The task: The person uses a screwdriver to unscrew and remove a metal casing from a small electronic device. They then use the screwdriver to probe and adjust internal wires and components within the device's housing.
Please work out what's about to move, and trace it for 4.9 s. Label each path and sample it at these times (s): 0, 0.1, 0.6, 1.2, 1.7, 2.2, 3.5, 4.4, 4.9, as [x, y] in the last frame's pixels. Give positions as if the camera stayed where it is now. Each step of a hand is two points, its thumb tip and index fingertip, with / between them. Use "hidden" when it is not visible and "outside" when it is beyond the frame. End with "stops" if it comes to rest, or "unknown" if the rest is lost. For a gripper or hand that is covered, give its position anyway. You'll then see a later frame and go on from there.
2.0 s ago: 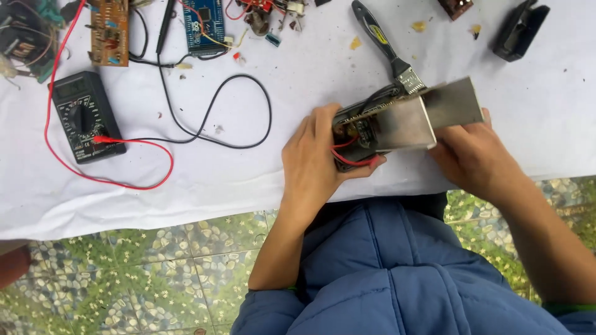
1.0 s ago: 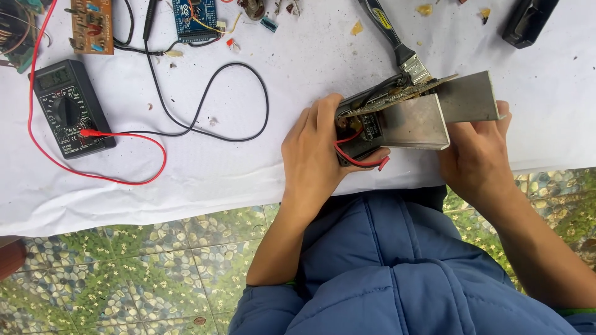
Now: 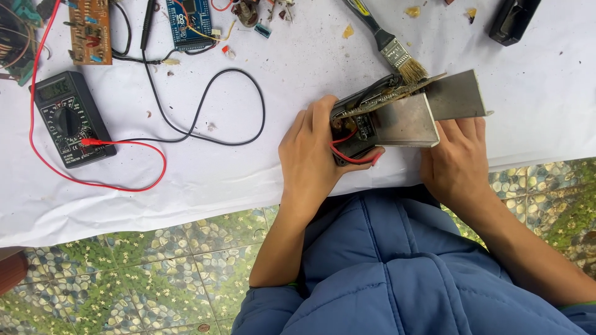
clear-handled screwdriver: hidden hidden hidden hidden hidden hidden hidden [400, 150] [448, 154]
right hand: [434, 138]/[426, 132] [434, 138]/[423, 127] [444, 128]/[433, 129] [448, 127]/[435, 124] [463, 138]/[433, 137] [457, 131]/[433, 140] [446, 116]/[441, 125] [410, 147]/[401, 144] [440, 164]/[455, 147]

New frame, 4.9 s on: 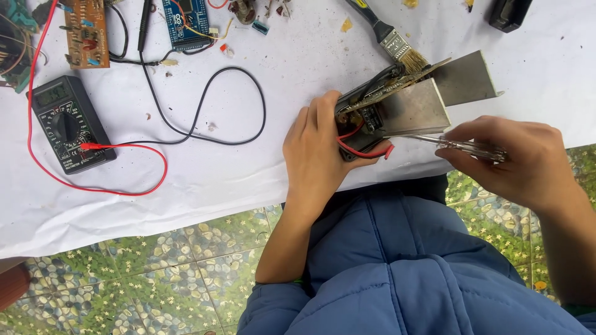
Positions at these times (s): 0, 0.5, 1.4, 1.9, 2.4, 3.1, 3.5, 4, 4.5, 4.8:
black electronic device with circuit board and metal plates: [401, 108] [398, 107] [399, 107] [400, 106] [400, 105] [404, 104] [401, 103] [404, 99] [399, 100] [403, 94]
clear-handled screwdriver: [452, 144] [468, 145] [382, 172] [367, 181] [363, 176] [380, 175] [378, 162] [385, 178] [378, 145] [376, 151]
left hand: [389, 144]/[337, 101] [390, 143]/[339, 100] [389, 147]/[338, 101] [391, 145]/[336, 100] [392, 146]/[336, 99] [392, 143]/[339, 95] [386, 141]/[339, 93] [386, 140]/[338, 91] [394, 136]/[337, 83] [389, 136]/[342, 80]
right hand: [444, 154]/[458, 137] [469, 152]/[476, 136] [382, 299]/[397, 244] [360, 292]/[385, 259] [351, 258]/[375, 243] [399, 267]/[414, 245] [391, 253]/[403, 235] [404, 267]/[411, 247] [383, 224]/[400, 212] [392, 240]/[406, 222]

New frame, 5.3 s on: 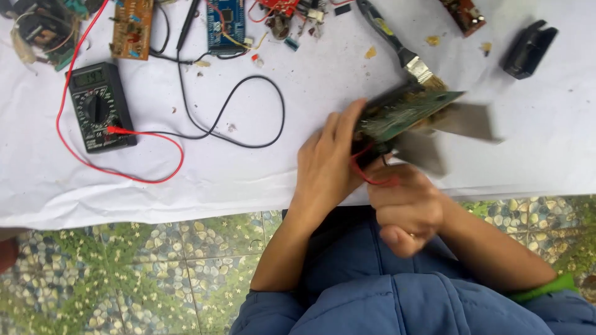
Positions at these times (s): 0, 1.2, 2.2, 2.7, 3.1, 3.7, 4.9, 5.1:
black electronic device with circuit board and metal plates: [412, 128] [395, 116] [399, 126] [405, 127] [408, 128] [407, 120] stops
clear-handled screwdriver: [385, 162] [430, 186] [381, 187] [374, 167] [371, 167] [376, 151] [376, 167] [373, 163]
left hand: [391, 158]/[362, 102] [387, 163]/[360, 94] [388, 159]/[359, 95] [390, 154]/[356, 98] [388, 155]/[357, 97] [389, 151]/[357, 95] [385, 146]/[357, 93] [385, 144]/[355, 91]
right hand: [398, 255]/[405, 243] [427, 238]/[414, 250] [367, 268]/[380, 247] [363, 259]/[387, 233] [348, 269]/[373, 241] [333, 245]/[359, 236] [356, 255]/[377, 239] [353, 240]/[375, 227]

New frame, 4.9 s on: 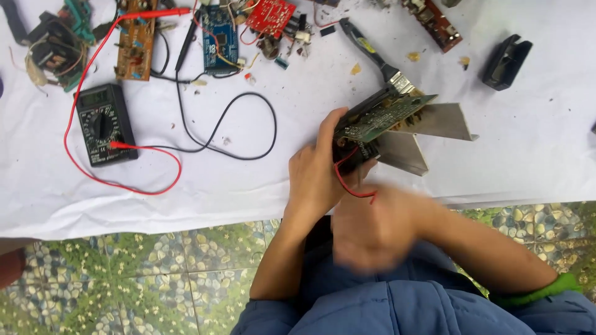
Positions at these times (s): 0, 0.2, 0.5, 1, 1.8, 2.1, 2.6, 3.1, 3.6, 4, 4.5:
black electronic device with circuit board and metal plates: [391, 135] [391, 132] [389, 129] [389, 124] [392, 127] [388, 118] [387, 117] [390, 122] stops
clear-handled screwdriver: [359, 180] [357, 176] [357, 170] [351, 171] [347, 166] [357, 157] [353, 155] [349, 163] [355, 171] [355, 172] [350, 174]
left hand: [371, 159]/[343, 109] [370, 157]/[341, 108] [369, 157]/[340, 106] [359, 164]/[336, 102] [371, 156]/[334, 105] [358, 159]/[328, 108] [366, 156]/[329, 105] [371, 155]/[333, 106] [371, 156]/[336, 105] [371, 157]/[333, 106] [370, 154]/[334, 110]
right hand: [340, 264]/[362, 249] [338, 250]/[360, 237] [329, 244]/[356, 231] [314, 239]/[341, 237] [307, 233]/[340, 231] [303, 209]/[334, 210] [315, 222]/[339, 224] [326, 235]/[350, 235] [339, 246]/[364, 239] [337, 250]/[364, 240] [332, 248]/[355, 234]

